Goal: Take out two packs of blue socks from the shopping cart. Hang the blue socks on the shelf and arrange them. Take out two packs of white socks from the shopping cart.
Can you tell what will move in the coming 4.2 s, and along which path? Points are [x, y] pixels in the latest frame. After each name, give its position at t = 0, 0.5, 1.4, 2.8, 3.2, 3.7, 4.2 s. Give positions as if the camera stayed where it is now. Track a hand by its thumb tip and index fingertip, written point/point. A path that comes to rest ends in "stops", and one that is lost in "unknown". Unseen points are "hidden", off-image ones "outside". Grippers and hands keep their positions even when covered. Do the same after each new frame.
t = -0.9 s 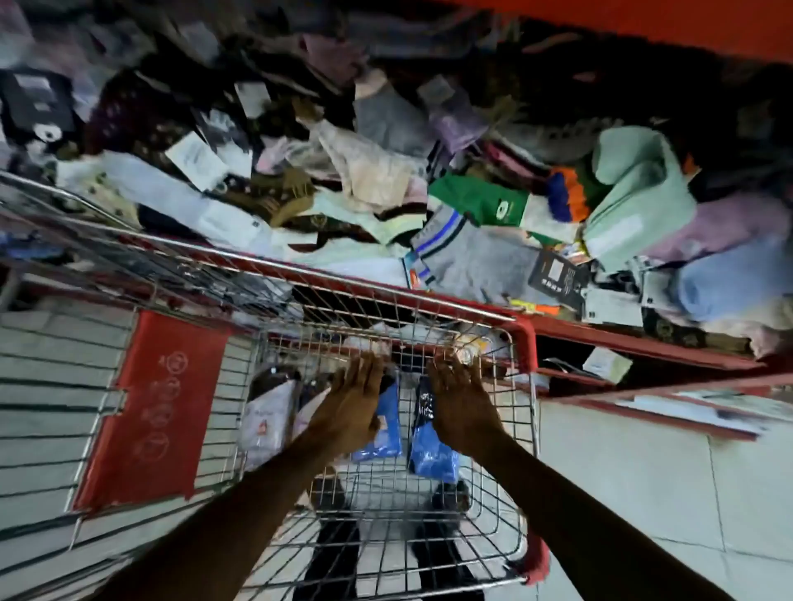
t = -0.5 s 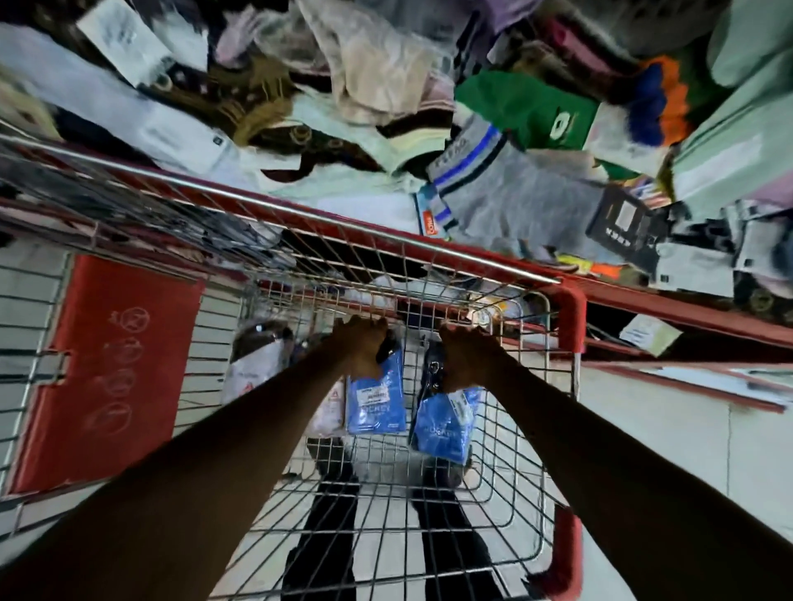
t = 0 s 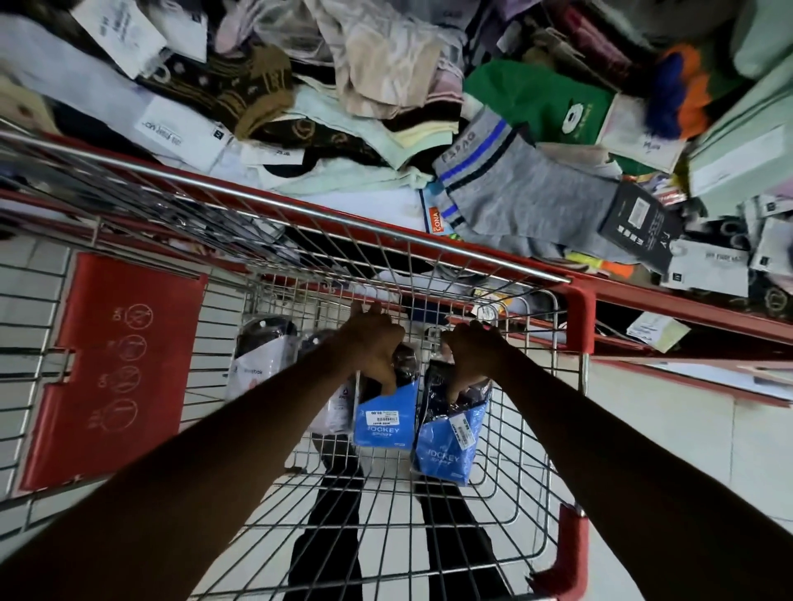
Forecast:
left hand: [391, 391]/[391, 349] [380, 421]/[390, 356] unknown

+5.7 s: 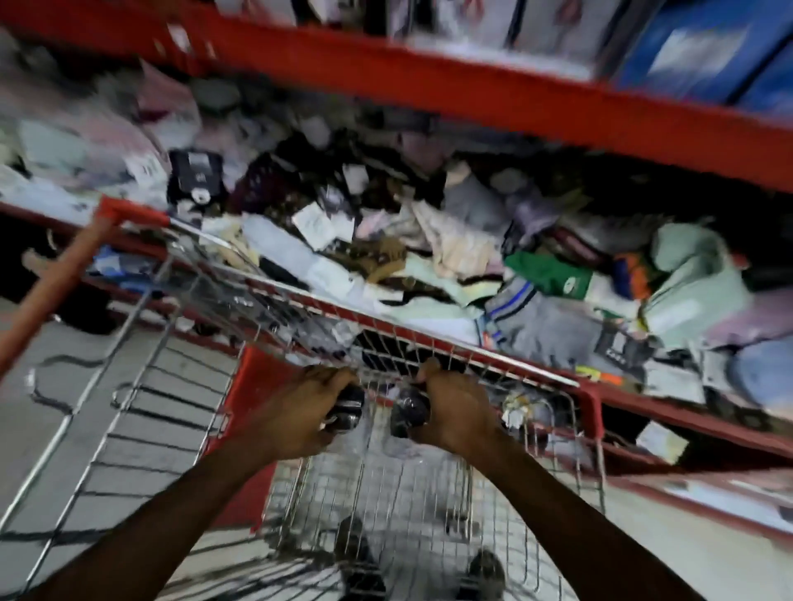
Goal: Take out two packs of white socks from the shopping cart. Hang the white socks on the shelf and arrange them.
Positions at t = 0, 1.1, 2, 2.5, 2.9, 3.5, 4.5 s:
white Reebok sock pack: [346, 419] outside outside outside outside outside outside
white Reebok sock pack: [406, 424] outside outside outside outside outside outside
left hand: [326, 434]/[348, 391] outside outside outside outside outside outside
right hand: [403, 426]/[423, 372] outside outside outside outside outside outside

